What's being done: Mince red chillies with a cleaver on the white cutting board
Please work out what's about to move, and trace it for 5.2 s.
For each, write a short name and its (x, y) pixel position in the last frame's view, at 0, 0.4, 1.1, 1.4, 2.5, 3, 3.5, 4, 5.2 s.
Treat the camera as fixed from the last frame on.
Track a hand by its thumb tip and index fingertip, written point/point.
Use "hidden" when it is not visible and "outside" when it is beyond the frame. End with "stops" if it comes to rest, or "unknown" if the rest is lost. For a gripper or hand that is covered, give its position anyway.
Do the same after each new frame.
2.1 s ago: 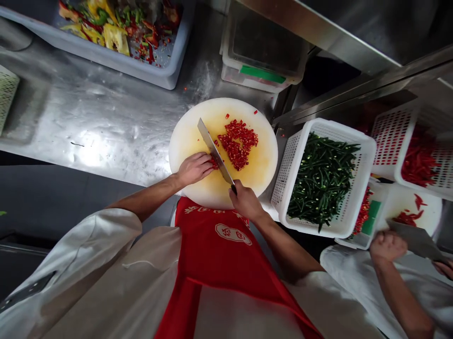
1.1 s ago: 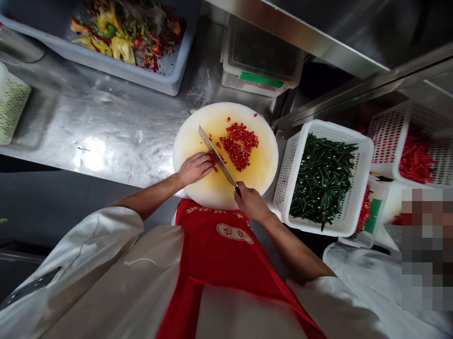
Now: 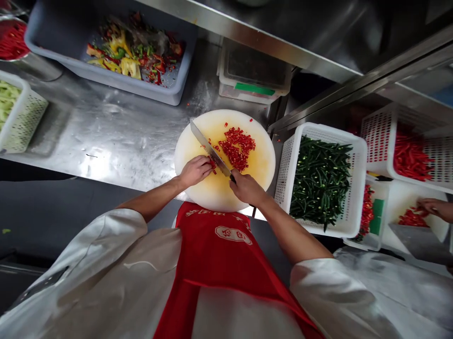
steel cleaver with black handle: (212, 152) (223, 162) (215, 153) (220, 160) (209, 152) (220, 171) (216, 163) (209, 156) (203, 164)
bunch of red chillies: (212, 164) (214, 165) (211, 166) (212, 165) (210, 164) (209, 168) (207, 165) (206, 167) (195, 165)
left hand: (212, 170)/(212, 170) (212, 170)/(211, 169) (210, 173)/(210, 172) (210, 172)/(210, 170) (209, 171)/(211, 171) (209, 171)/(209, 172) (207, 171)/(207, 171) (205, 170)/(206, 171) (192, 157)/(193, 158)
right hand: (230, 182)/(230, 179) (241, 192)/(241, 191) (230, 180)/(227, 179) (242, 191)/(241, 190) (226, 185)/(226, 183) (235, 199)/(236, 198) (236, 196)/(236, 196) (228, 188)/(229, 186) (221, 196)/(221, 193)

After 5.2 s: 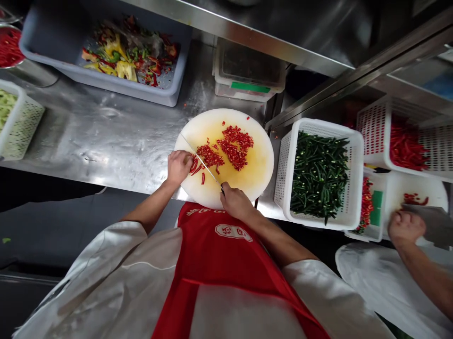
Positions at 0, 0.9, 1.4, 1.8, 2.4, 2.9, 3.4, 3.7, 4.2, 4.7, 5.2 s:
steel cleaver with black handle: (203, 163) (215, 152) (210, 164) (203, 161) (208, 163) (212, 166) (221, 180) (220, 178) (208, 169) (213, 175) (204, 161)
bunch of red chillies: (195, 165) (207, 165) (200, 166) (200, 167) (202, 173) stops
left hand: (191, 157)/(192, 158) (203, 159)/(204, 161) (200, 172)/(199, 170) (200, 173)/(202, 173) (203, 178)/(204, 174) (207, 181)/(208, 177) stops
right hand: (222, 195)/(222, 191) (235, 180)/(235, 178) (231, 193)/(230, 190) (225, 190)/(225, 189) (226, 190)/(227, 189) (233, 196)/(232, 194) (237, 208)/(237, 206) (235, 207)/(234, 204) (231, 203)/(230, 201) (234, 207)/(232, 204) (223, 194)/(223, 192)

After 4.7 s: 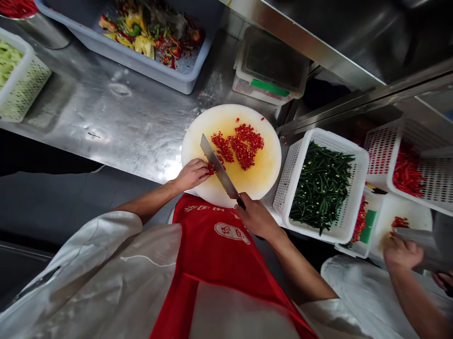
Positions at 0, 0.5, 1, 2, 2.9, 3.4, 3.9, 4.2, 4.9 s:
steel cleaver with black handle: (220, 169) (212, 154) (222, 172) (212, 167) (206, 158) (210, 163) (214, 158) (242, 147) (270, 153)
left hand: (210, 176)/(210, 175) (210, 175)/(212, 175) (208, 172)/(208, 171) (205, 172)/(206, 173) (203, 171)/(204, 171) (200, 168)/(201, 169) (204, 167)/(205, 167) (222, 157)/(222, 160) (249, 135)/(249, 127)
right hand: (238, 204)/(235, 201) (227, 191)/(226, 189) (238, 209)/(237, 207) (225, 203)/(225, 200) (220, 192)/(221, 187) (223, 199)/(224, 198) (226, 192)/(228, 193) (246, 183)/(252, 183) (264, 186)/(268, 170)

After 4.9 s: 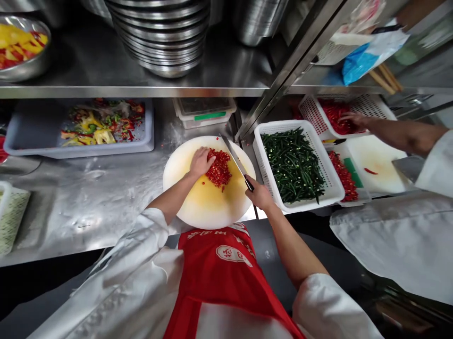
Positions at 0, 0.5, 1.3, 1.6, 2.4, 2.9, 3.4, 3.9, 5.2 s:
steel cleaver with black handle: (237, 162) (219, 166) (250, 200) (243, 195) (223, 202) (238, 197) (346, 182) (372, 172) (272, 183)
pile of minced red chillies: (219, 168) (213, 174) (215, 171) (218, 170) (214, 169) (220, 168) (331, 156) (338, 164) hidden
left hand: (214, 157)/(212, 151) (200, 155)/(199, 149) (214, 170)/(213, 159) (223, 182)/(218, 168) (220, 181)/(214, 173) (239, 172)/(235, 164) (351, 157)/(347, 150) (359, 167)/(355, 165) (202, 159)/(196, 161)
right hand: (248, 191)/(244, 176) (246, 186)/(234, 176) (259, 239)/(255, 231) (246, 221)/(246, 224) (225, 227)/(226, 224) (243, 222)/(242, 218) (345, 202)/(339, 201) (375, 182)/(368, 182) (287, 208)/(281, 208)

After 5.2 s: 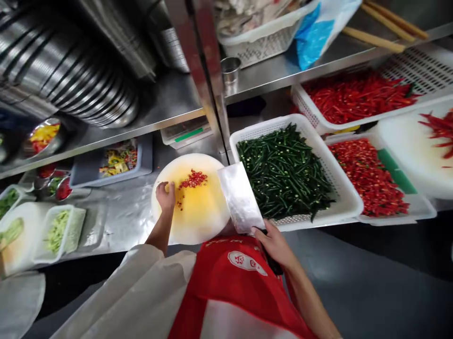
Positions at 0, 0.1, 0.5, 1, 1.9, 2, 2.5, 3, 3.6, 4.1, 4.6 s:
steel cleaver with black handle: (241, 199) (227, 202) (214, 183) (194, 189) (188, 200) (185, 200) (201, 196) (381, 181) outside (433, 265) (429, 280)
small portion of minced red chillies: (193, 181) (193, 181) (197, 179) (183, 186) (181, 197) (179, 195) (190, 183) (382, 160) (368, 154) hidden hidden
right hand: (253, 229)/(253, 227) (238, 226)/(240, 225) (221, 204)/(225, 207) (205, 205)/(209, 206) (200, 217)/(203, 218) (197, 219)/(200, 220) (204, 215)/(206, 213) (335, 205)/(343, 207) (389, 252)/(382, 255) (375, 289)/(353, 280) (371, 302)/(346, 287)

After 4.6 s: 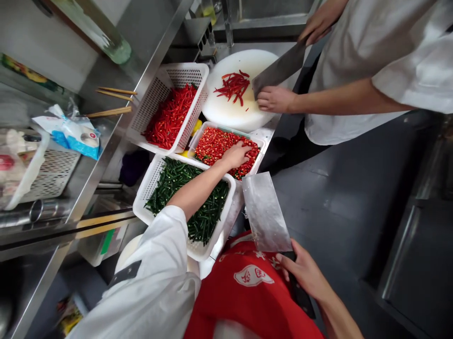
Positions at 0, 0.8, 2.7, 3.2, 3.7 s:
steel cleaver with black handle: (267, 214) (264, 224) (120, 307) (149, 282) (153, 263)
left hand: (247, 158)/(250, 150) (237, 168)/(240, 168) outside (109, 286)/(112, 270) (171, 149)/(177, 138)
right hand: (274, 251)/(274, 242) (274, 260)/(274, 251) (159, 308)/(150, 296) (178, 282)/(171, 275) unknown

